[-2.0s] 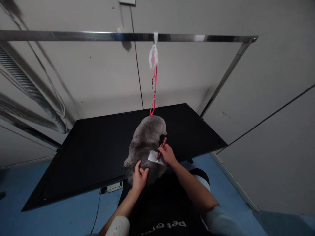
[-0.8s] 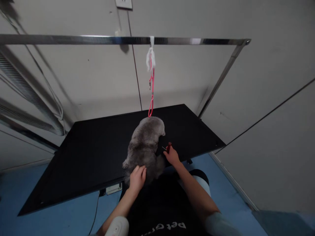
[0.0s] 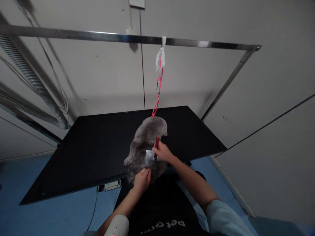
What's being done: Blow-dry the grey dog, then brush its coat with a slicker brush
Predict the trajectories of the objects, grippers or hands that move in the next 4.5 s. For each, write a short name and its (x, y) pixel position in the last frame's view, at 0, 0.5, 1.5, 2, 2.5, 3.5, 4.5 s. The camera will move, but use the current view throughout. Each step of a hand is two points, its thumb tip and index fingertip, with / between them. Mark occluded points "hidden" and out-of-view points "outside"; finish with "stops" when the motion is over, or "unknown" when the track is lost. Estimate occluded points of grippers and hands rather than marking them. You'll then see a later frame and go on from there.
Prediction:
slicker brush with red handle: (154, 153) (157, 161) (156, 156) (165, 147) (158, 152) (154, 161) (158, 153)
left hand: (150, 172)/(152, 171) (148, 170)/(148, 165) (148, 169)/(150, 169) (148, 170)/(149, 171) (147, 170)/(148, 170) (144, 172)/(142, 164) (146, 171)/(144, 163)
right hand: (156, 145)/(157, 145) (160, 149)/(161, 148) (157, 153)/(158, 152) (162, 147)/(163, 146) (158, 148)/(159, 147) (156, 150)/(156, 148) (158, 151)/(159, 149)

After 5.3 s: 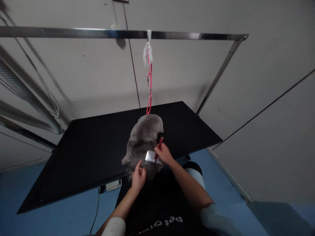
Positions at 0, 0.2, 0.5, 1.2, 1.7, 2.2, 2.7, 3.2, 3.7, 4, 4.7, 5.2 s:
slicker brush with red handle: (155, 155) (155, 153) (157, 155) (157, 146) (154, 152) (157, 142) (159, 138) (157, 149) (154, 153) (153, 154) (158, 143) (155, 158)
left hand: (145, 168)/(142, 160) (144, 168)/(141, 160) (145, 169)/(142, 162) (146, 170)/(145, 164) (146, 171)/(145, 165) (146, 171)/(145, 165) (146, 170)/(145, 165) (146, 170)/(145, 165) (147, 171)/(145, 165) (146, 172)/(145, 165) (146, 169)/(146, 166) (144, 168)/(142, 162)
right hand: (157, 146)/(159, 146) (159, 145)/(161, 144) (160, 145)/(161, 144) (157, 140)/(157, 139) (155, 141)/(157, 140) (156, 139)/(157, 139) (158, 139)/(159, 138) (156, 142)/(157, 141) (158, 141)/(159, 139) (156, 141)/(157, 140) (156, 140)/(157, 140) (157, 148)/(159, 146)

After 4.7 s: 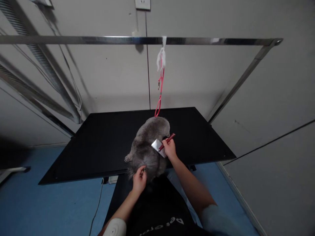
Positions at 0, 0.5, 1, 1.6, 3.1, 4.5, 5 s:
slicker brush with red handle: (161, 147) (155, 162) (155, 162) (156, 159) (156, 149) (153, 158) (157, 144)
left hand: (145, 171)/(146, 167) (144, 170)/(143, 163) (141, 169)/(141, 165) (144, 163)/(141, 158) (150, 170)/(153, 167) stops
right hand: (159, 144)/(160, 144) (159, 152)/(162, 151) (162, 152)/(164, 150) (164, 147)/(166, 147) (157, 139)/(158, 138) (154, 146)/(154, 145) (157, 144)/(158, 142)

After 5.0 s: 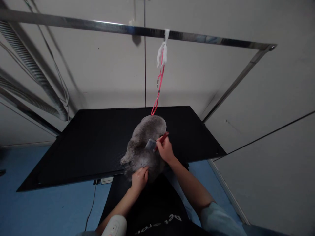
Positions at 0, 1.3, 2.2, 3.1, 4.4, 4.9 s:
slicker brush with red handle: (155, 144) (152, 158) (157, 153) (158, 148) (147, 157) (155, 146)

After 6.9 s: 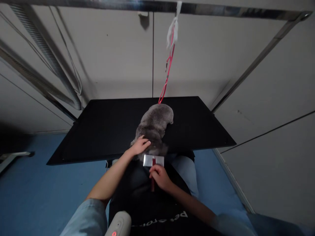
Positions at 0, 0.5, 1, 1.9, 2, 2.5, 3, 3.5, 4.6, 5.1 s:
slicker brush with red handle: (154, 163) (152, 171) (152, 166) (144, 177) (150, 159) (147, 167) (145, 177) (154, 172) (157, 140) (158, 136)
right hand: (152, 174)/(150, 174) (149, 174)/(146, 177) (148, 171)/(146, 175) (145, 178)/(142, 182) (146, 175)/(143, 178) (146, 172)/(143, 175) (148, 175)/(146, 178) (155, 186)/(151, 175) (163, 131)/(164, 134) (164, 129)/(164, 132)

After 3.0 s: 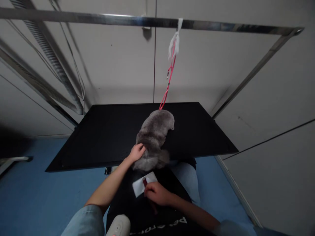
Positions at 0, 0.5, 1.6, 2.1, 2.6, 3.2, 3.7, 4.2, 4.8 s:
slicker brush with red handle: (145, 186) (155, 180) (158, 147) (159, 142) (164, 133) (163, 133) (160, 138) (156, 143) (155, 141)
left hand: (145, 145)/(144, 150) (147, 148)/(150, 145) (140, 142)/(139, 141) (136, 143)/(137, 142) (139, 143)/(138, 142) (142, 144)/(140, 143) (143, 145)/(141, 143) (144, 144)/(142, 142) (146, 143)/(144, 141)
right hand: (148, 184)/(145, 187) (155, 195)/(151, 184) (164, 137)/(165, 140) (165, 135)/(164, 138) (165, 134)/(164, 136) (164, 132)/(164, 135) (163, 132)/(164, 135) (162, 132)/(163, 135) (162, 129)/(163, 131)

